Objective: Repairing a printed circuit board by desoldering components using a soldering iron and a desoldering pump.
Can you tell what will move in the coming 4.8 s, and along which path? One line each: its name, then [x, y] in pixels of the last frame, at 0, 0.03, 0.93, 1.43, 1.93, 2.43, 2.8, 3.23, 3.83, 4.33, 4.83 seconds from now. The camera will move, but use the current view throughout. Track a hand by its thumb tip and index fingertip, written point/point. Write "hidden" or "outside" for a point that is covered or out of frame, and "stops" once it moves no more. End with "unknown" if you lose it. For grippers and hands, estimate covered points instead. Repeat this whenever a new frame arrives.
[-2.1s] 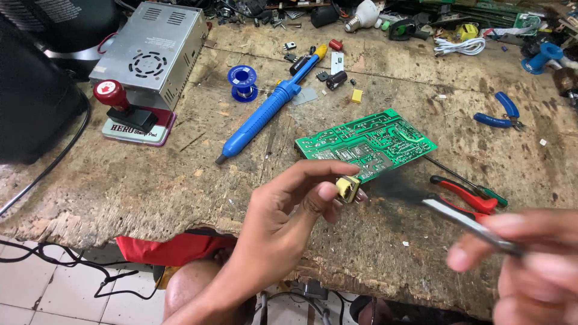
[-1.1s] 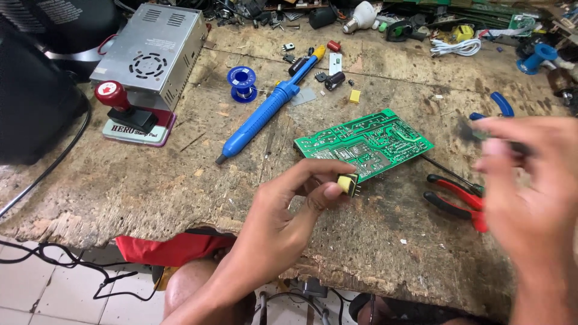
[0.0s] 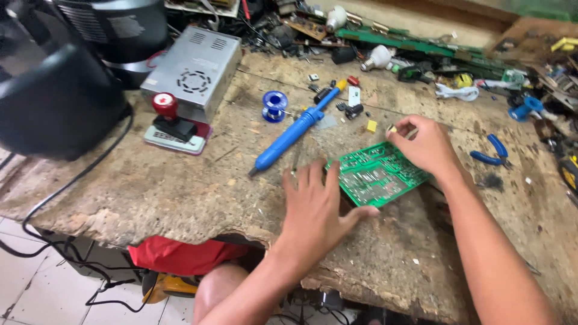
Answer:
small yellow transformer: [392, 132] [389, 123] [381, 106] hidden hidden hidden hidden hidden hidden [379, 102] [379, 102]
green printed circuit board: [381, 173] [381, 172] [378, 177] [375, 183] [379, 182] stops
dark cylindrical capacitor: [354, 111] [354, 111] [354, 111] [352, 107] [360, 101] [367, 96] hidden hidden hidden hidden [371, 97]
thin grey insulating pad: [326, 122] [326, 122] [326, 122] [326, 122] [326, 122] [326, 122] [326, 122] [326, 122] [326, 122] [321, 123] [341, 70]
small black transistor: [342, 107] [342, 107] [342, 107] [342, 107] [342, 103] [353, 97] stops
left hand: [379, 209]/[333, 162] [380, 210]/[334, 163] [368, 230]/[335, 161] [356, 229]/[341, 160] [355, 228]/[340, 158] stops
right hand: [390, 131]/[396, 124] [387, 125]/[393, 115] [378, 114]/[374, 106] [343, 112]/[353, 94] [338, 110]/[338, 97] [354, 100]/[358, 75] [343, 111]/[351, 110] [344, 114]/[346, 115] [332, 117]/[326, 113] [329, 126]/[327, 121] [388, 95]/[387, 84]

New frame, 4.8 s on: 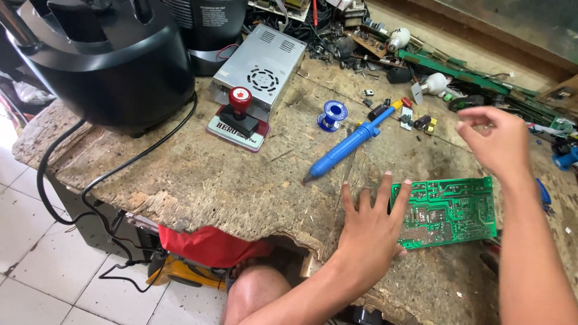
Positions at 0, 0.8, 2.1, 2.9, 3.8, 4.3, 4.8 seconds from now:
green printed circuit board: [443, 212] [465, 216] [455, 244] [455, 244] [445, 235] [442, 241] [449, 232]
thin grey insulating pad: [416, 93] [446, 108] stops
left hand: [401, 254]/[407, 182] [408, 252]/[415, 177] [392, 233]/[415, 234] [393, 231]/[412, 233] [410, 212]/[416, 187] [406, 217]/[409, 186] [401, 237]/[413, 198]
right hand: [458, 125]/[458, 114] [537, 221]/[534, 197] [520, 280]/[500, 267] [525, 279]/[493, 254] [506, 257]/[499, 229] [498, 263]/[487, 236] [461, 291]/[469, 230]

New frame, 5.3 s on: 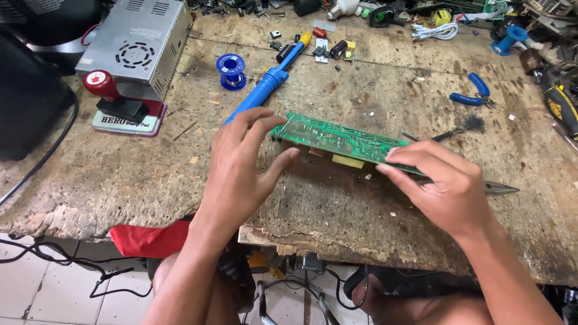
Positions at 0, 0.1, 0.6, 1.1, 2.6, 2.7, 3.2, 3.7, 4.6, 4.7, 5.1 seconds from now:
green printed circuit board: [345, 144] [351, 145] [330, 164] [331, 177] [351, 176] [348, 180] [336, 187] [337, 187] [337, 189] [338, 189] [336, 162]
left hand: [296, 153]/[283, 121] [291, 151]/[281, 121] [301, 162]/[272, 124] [302, 177]/[279, 124] [312, 184]/[298, 175] [311, 192]/[296, 182] [305, 209]/[312, 159] [306, 210]/[310, 157] [306, 212]/[309, 165] [303, 213]/[309, 162] [308, 174]/[296, 126]
right hand: [382, 172]/[387, 162] [385, 165]/[390, 160] [334, 209]/[341, 200] [372, 182]/[371, 172] [392, 200]/[364, 173] [387, 208]/[361, 177] [384, 228]/[357, 202] [381, 233]/[358, 199] [379, 231]/[365, 199] [366, 235]/[357, 196] [363, 187]/[363, 166]

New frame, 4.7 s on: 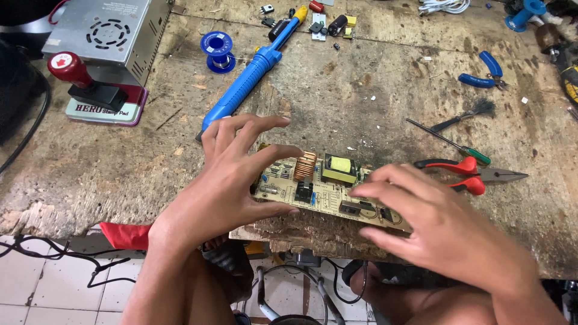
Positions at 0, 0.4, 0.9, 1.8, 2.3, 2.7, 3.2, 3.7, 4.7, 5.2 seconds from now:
green printed circuit board: [332, 190] [330, 159] [361, 135] [345, 155] [351, 158] stops
blue solder wire spool: [218, 51] [218, 51] [218, 51] [218, 51] [218, 51] [218, 51] [250, 26] [352, 174] [321, 171] [349, 178]
left hand: [294, 215]/[300, 158] [298, 174]/[282, 118] [286, 159]/[263, 102] [273, 149]/[257, 118] [242, 84]/[213, 40] [233, 58]/[209, 29] [256, 44]/outside [354, 200]/[350, 127] [335, 186]/[323, 138] [353, 197]/[351, 149]
right hand: [364, 239]/[355, 195] [361, 186]/[362, 162] [410, 143]/[406, 129] [367, 185]/[373, 173] [405, 190]/[399, 167] [432, 183]/[424, 159] [445, 191]/[431, 165] [413, 199]/[409, 192] outside outside

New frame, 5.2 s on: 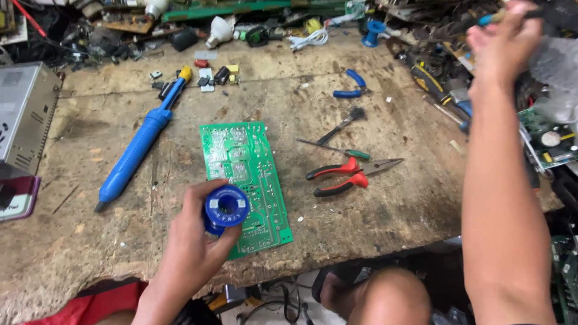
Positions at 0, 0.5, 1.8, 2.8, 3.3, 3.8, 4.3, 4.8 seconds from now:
green printed circuit board: [245, 187] [243, 187] [205, 160] [185, 167] stops
blue solder wire spool: [226, 209] [219, 203] [155, 153] [137, 244] [113, 222] [120, 203] [125, 205] [129, 205]
black and blue soldering iron: [483, 21] [426, 47] [346, 87] [161, 171] [238, 128] [244, 160] stops
left hand: [236, 224]/[222, 183] [221, 218]/[210, 176] [134, 169]/[153, 125] [134, 254]/[118, 235] [117, 234]/[97, 211] [122, 212]/[107, 203] [129, 212]/[115, 192] [134, 214]/[118, 200]
right hand: [525, 9]/[512, 9] [454, 68]/[445, 52] [386, 106]/[378, 94] [182, 222]/[171, 212] [261, 143]/[266, 139] [259, 152]/[263, 148] stops

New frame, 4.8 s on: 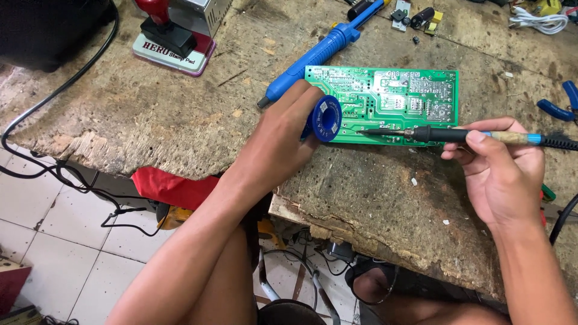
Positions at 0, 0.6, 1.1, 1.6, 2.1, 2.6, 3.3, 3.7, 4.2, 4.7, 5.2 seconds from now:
right hand: [471, 135]/[474, 132] [470, 136]/[475, 132] [470, 136]/[476, 132] [470, 136]/[474, 133] [471, 136]/[476, 132] [469, 137]/[475, 132] [481, 138]/[489, 131] [477, 138]/[483, 133] stops

